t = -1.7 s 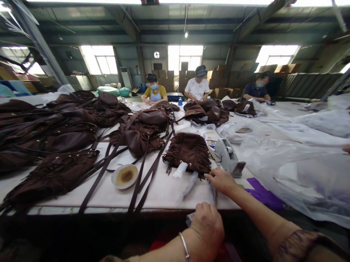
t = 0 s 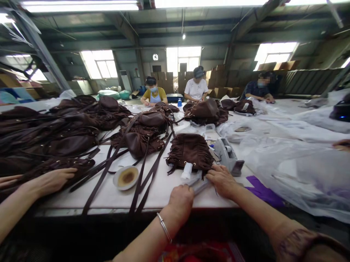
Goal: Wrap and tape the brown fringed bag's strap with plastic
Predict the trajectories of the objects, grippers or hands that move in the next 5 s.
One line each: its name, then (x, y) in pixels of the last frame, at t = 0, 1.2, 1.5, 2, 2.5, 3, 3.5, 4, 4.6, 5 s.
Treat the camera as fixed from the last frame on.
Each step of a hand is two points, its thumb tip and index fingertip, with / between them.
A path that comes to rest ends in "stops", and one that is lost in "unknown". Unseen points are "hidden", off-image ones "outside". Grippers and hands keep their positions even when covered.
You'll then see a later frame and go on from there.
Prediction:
plastic-wrapped bag strap: (200, 187) (197, 191) (199, 189) (198, 191) (200, 192) (196, 204) (199, 199) (210, 196) (203, 194) (202, 190)
left hand: (188, 196)/(191, 197) (193, 200)/(193, 202) (188, 199)/(188, 202) (186, 201)/(189, 205) (188, 202)/(190, 204) (192, 205)/(191, 190) (199, 198)/(198, 207) (204, 196)/(204, 197) (202, 195)/(199, 200) (197, 194)/(198, 196)
right hand: (213, 181)/(206, 180) (200, 195)/(200, 198) (209, 184)/(207, 185) (209, 187)/(203, 186) (214, 183)/(210, 184) (203, 204)/(205, 208) (206, 203)/(208, 207) (214, 193)/(209, 193) (207, 193)/(208, 195) unknown

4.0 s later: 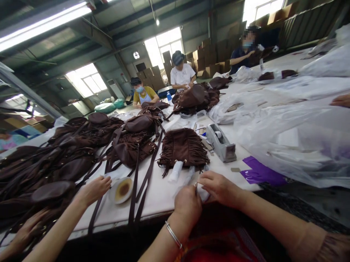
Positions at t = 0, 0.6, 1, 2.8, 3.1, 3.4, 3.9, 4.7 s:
brown fringed bag: (183, 148) (183, 148) (183, 148) (183, 148) (183, 148) (183, 148) (183, 148) (178, 154)
plastic-wrapped bag strap: (201, 192) (195, 191) (195, 187) (195, 191) (195, 188) (193, 188) (189, 187) (180, 192)

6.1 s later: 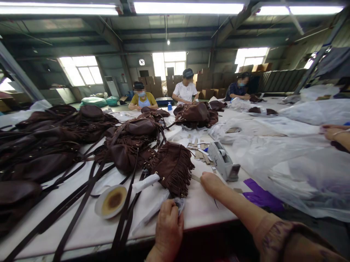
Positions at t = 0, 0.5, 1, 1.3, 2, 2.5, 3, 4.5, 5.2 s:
cardboard strip: (196, 178) (198, 177) (199, 177) (198, 179) (206, 188) (197, 193) (204, 187) (203, 187) (206, 180)
right hand: (204, 181)/(203, 183) (206, 178)/(205, 184) (205, 177)/(205, 174) (201, 178)/(203, 178) (206, 182)/(200, 183) (202, 195)/(204, 204) (210, 189)/(211, 190) (209, 188)/(209, 191) (214, 180)/(210, 181)

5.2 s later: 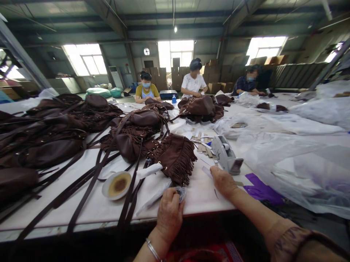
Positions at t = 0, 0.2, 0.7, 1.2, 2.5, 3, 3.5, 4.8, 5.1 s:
cardboard strip: (208, 172) (211, 170) (212, 170) (203, 187) (206, 201) (200, 206) (200, 206) (189, 202) (186, 202)
left hand: (180, 200)/(181, 201) (180, 200)/(181, 201) (180, 200)/(181, 201) (181, 201)/(183, 201) (185, 200)/(183, 205) (191, 192)/(185, 194) (191, 193)/(186, 195) (187, 196)/(183, 197) (184, 195)/(181, 197)
right hand: (215, 172)/(212, 173) (216, 168)/(212, 164) (217, 164)/(214, 164) (211, 184)/(205, 182) (215, 206)/(214, 209) (210, 210)/(208, 215) (210, 210)/(208, 215) (189, 202)/(188, 202) (188, 203)/(190, 208)

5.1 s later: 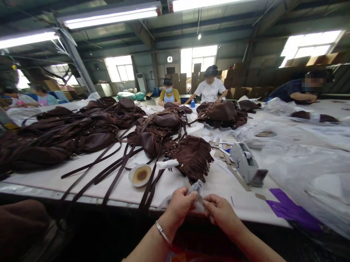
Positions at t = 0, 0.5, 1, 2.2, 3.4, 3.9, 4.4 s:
plastic-wrapped bag strap: (196, 194) (192, 194) (188, 196) (191, 200) hidden (198, 194) (198, 195)
cardboard strip: (201, 199) (193, 189) (189, 192) (190, 201) hidden (199, 194) (198, 195)
left hand: (200, 192)/(197, 195) (199, 198)/(195, 204) (195, 199)/(190, 207) (194, 203)/(192, 209) unknown
right hand: (203, 201)/(204, 207) (199, 192)/(198, 199) (193, 192)/(190, 188) (198, 196)/(198, 200) (219, 192)/(212, 186) (255, 161)/(259, 166) (263, 173)/(261, 178)

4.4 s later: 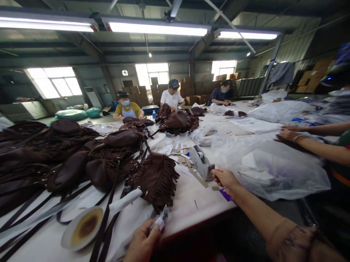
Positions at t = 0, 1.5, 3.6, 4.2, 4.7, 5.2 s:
brown fringed bag: (156, 179) (156, 179) (156, 160) (157, 160) (158, 158) (156, 162)
plastic-wrapped bag strap: (161, 220) (157, 230) (180, 172) stops
cardboard strip: (161, 219) (158, 230) hidden hidden hidden hidden
piece of clear tape: (211, 172) (159, 231) hidden hidden hidden hidden
left hand: (161, 221)/(160, 234) (158, 237)/(160, 241) (118, 249)/(120, 232) (138, 221)/(144, 215) (158, 184)/(157, 183) (146, 198)/(151, 198)
right hand: (211, 170)/(211, 175) (157, 232)/(167, 239) (180, 173)/(182, 167) (168, 190)/(164, 186) (170, 177)/(166, 175) (168, 174)/(166, 174)

